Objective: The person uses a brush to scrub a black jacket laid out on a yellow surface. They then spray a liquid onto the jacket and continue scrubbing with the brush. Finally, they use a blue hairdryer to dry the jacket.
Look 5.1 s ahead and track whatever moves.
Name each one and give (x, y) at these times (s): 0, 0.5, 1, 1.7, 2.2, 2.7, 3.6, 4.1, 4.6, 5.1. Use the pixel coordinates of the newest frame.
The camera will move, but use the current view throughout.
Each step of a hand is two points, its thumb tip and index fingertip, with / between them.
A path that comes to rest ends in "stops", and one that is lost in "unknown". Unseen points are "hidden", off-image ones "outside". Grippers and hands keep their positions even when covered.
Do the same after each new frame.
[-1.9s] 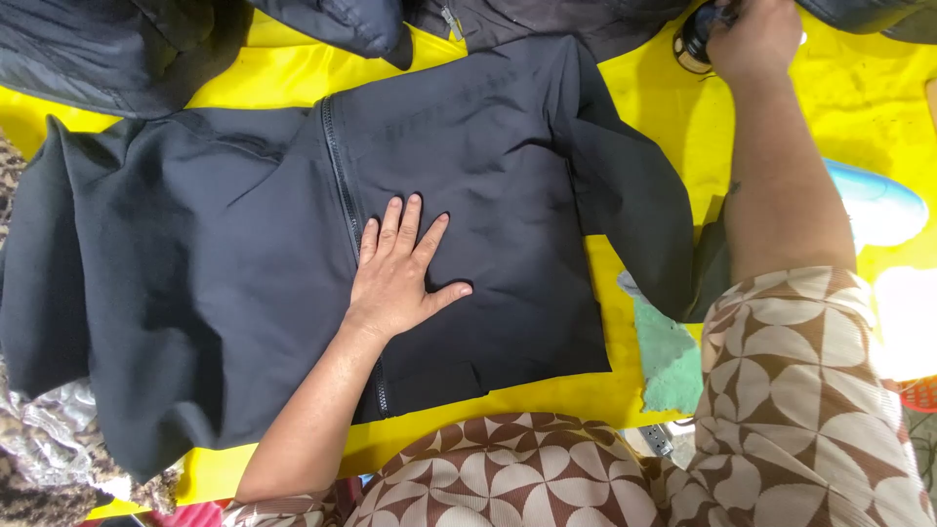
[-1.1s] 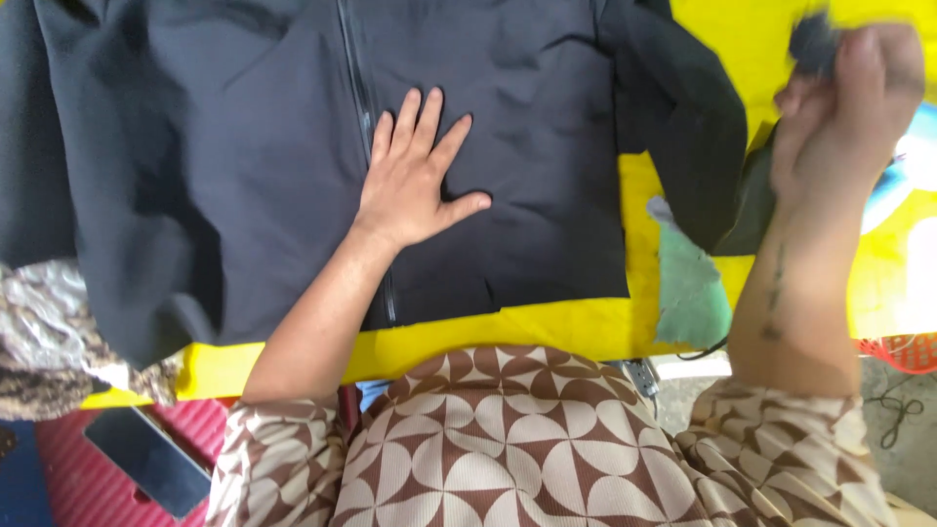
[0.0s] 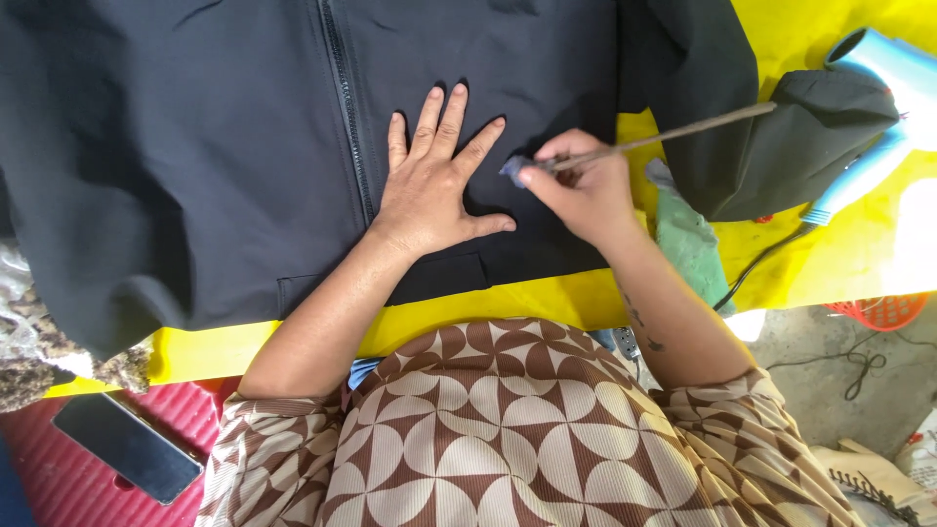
thin wooden stick brush with blue cloth tip: (630, 145) (636, 136) (638, 133) (638, 88) (667, 70) (600, 189) (571, 229) (569, 207) (584, 197) (589, 201)
left hand: (512, 229)/(501, 119) (513, 228)/(498, 120) (514, 229)/(487, 111) (513, 224)/(490, 114) (513, 224)/(492, 114) (510, 209)/(501, 126) (507, 226)/(506, 103) (508, 227)/(503, 101) stops
right hand: (524, 171)/(536, 165) (558, 127)/(565, 118) (548, 119)/(543, 132) (534, 122)/(555, 128) (567, 109)/(576, 119) (544, 147)/(536, 153) (498, 190)/(493, 186) (508, 166)/(495, 167) (528, 153)/(516, 155) (524, 156)/(522, 166)

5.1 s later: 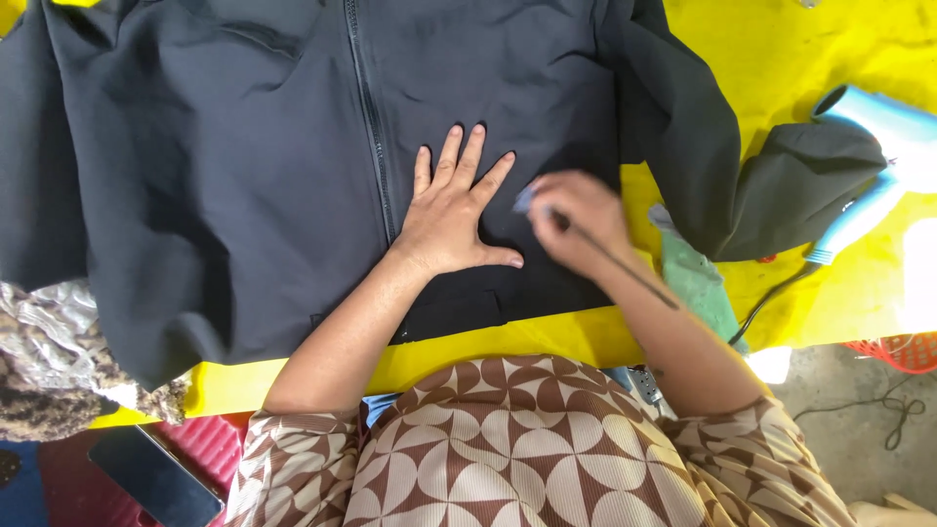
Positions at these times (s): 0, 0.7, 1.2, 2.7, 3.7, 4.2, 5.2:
thin wooden stick brush with blue cloth tip: (593, 243) (604, 233) (566, 246) (604, 211) (624, 191) outside outside
left hand: (522, 267)/(511, 154) (526, 255)/(511, 153) (518, 255)/(523, 163) (532, 258)/(521, 162) (533, 254)/(518, 157) (533, 248)/(524, 156) (536, 245)/(527, 153)
right hand: (533, 204)/(531, 212) (516, 218)/(525, 207) (503, 230)/(511, 217) (527, 190)/(540, 182) (539, 180)/(551, 165) outside outside

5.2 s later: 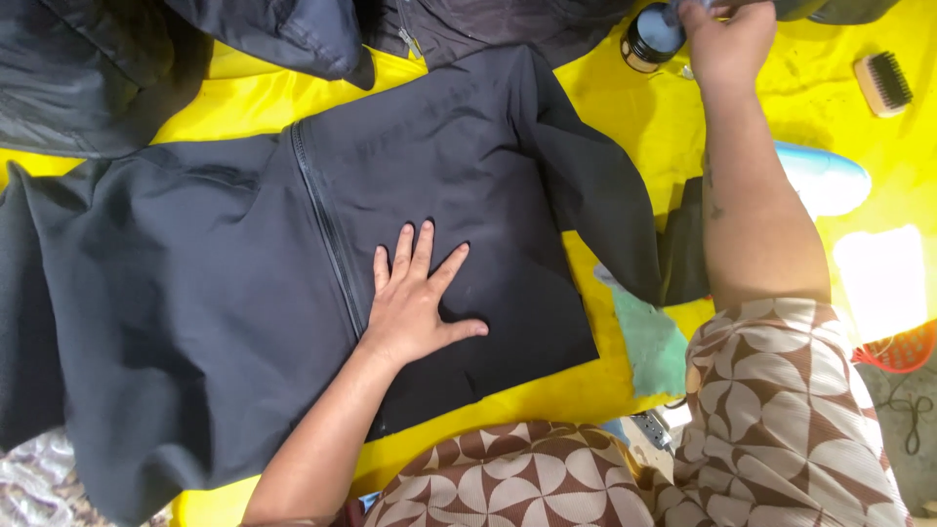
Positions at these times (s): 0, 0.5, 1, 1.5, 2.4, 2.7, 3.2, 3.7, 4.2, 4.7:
thin wooden stick brush with blue cloth tip: (725, 12) (606, 251) (580, 258) (566, 214) (534, 228) (501, 258) (526, 246) (539, 239) (530, 243) (510, 251)
left hand: (487, 325)/(465, 245) (480, 312)/(467, 257) (496, 324)/(478, 253) (487, 341)/(472, 255) (488, 351)/(467, 253) (485, 350)/(465, 255) (489, 349)/(464, 252) (462, 296)/(463, 251) (457, 283)/(464, 247) (453, 253)/(459, 223)
right hand: outside/(711, 25) (545, 253)/(546, 242) (509, 268)/(514, 259) (507, 250)/(510, 236) (485, 263)/(488, 252) (452, 303)/(453, 288) (470, 290)/(476, 276) (490, 279)/(494, 268) (490, 283)/(490, 277) (460, 295)/(463, 282)

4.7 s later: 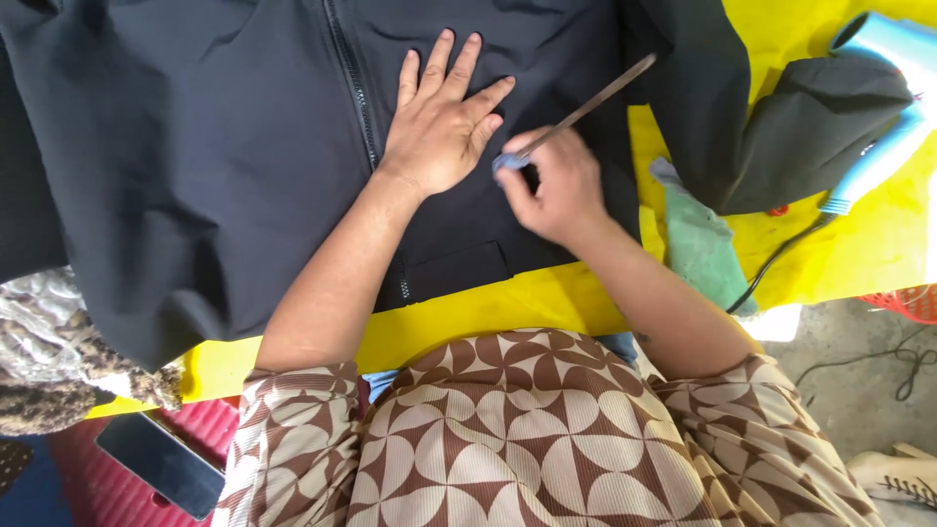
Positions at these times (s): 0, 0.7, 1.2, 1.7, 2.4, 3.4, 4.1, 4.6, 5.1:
thin wooden stick brush with blue cloth tip: (572, 117) (617, 57) (640, 35) (633, 55) (618, 91) (564, 79) (647, 55) (652, 80) (643, 48)
right hand: (504, 168)/(509, 152) (551, 118)/(557, 97) (565, 106)/(573, 86) (559, 114)/(570, 94) (520, 152)/(530, 134) (499, 149)/(507, 138) (548, 120)/(561, 97) (551, 137)/(563, 116) (549, 117)/(559, 98)

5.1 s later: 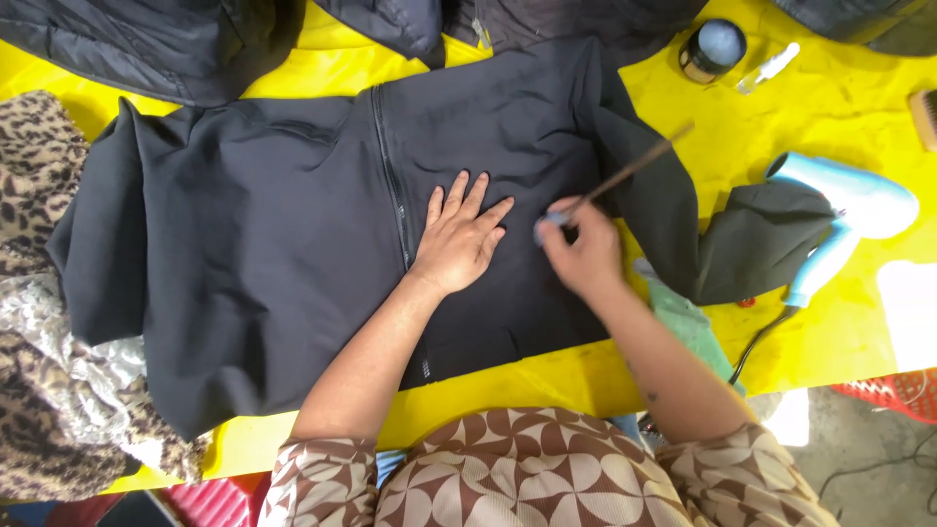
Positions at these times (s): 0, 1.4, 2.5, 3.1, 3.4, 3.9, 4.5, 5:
thin wooden stick brush with blue cloth tip: (612, 180) (613, 194) (581, 197) (605, 163) (569, 213) (579, 209) (611, 174) (624, 173)
right hand: (545, 226)/(553, 212) (537, 236)/(544, 222) (524, 242)/(531, 225) (550, 212)/(559, 198) (509, 258)/(517, 243) (519, 251)/(527, 237) (549, 226)/(559, 211) (566, 222)/(576, 209)

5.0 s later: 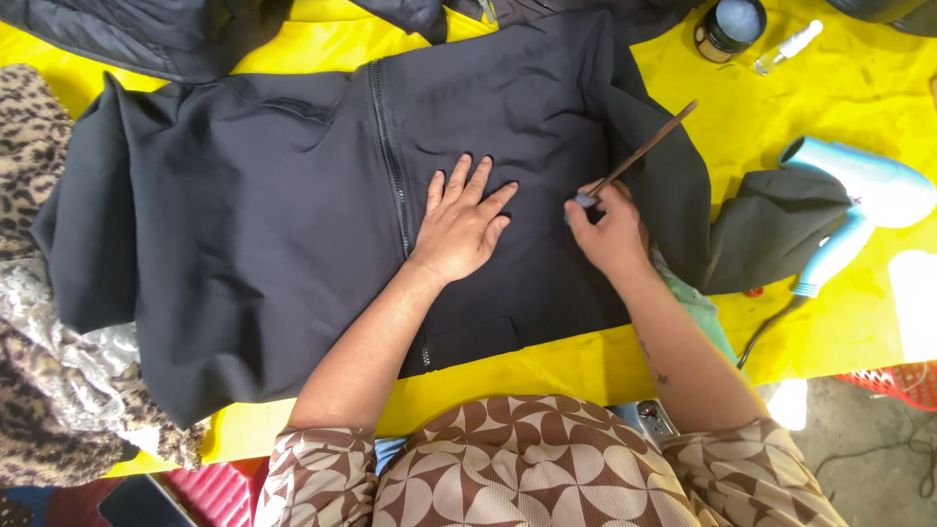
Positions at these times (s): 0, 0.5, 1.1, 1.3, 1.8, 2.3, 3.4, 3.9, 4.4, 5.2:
thin wooden stick brush with blue cloth tip: (634, 157) (623, 163) (648, 156) (581, 187) (566, 159) (562, 190) (600, 155) (594, 145) (591, 133) (560, 164)
left hand: (507, 218)/(514, 188) (507, 218)/(514, 188) (508, 218)/(515, 187) (508, 216)/(515, 186) (498, 189)/(504, 167) (479, 187)/(484, 161) (483, 188)/(488, 165) stops
right hand: (571, 207)/(583, 194) (553, 205)/(562, 193) (576, 198)/(581, 184) (519, 236)/(529, 221) (506, 214)/(514, 198) (502, 238)/(509, 226) (546, 209)/(554, 196) (539, 200)/(551, 189) (534, 193)/(547, 176) (491, 217)/(495, 196)

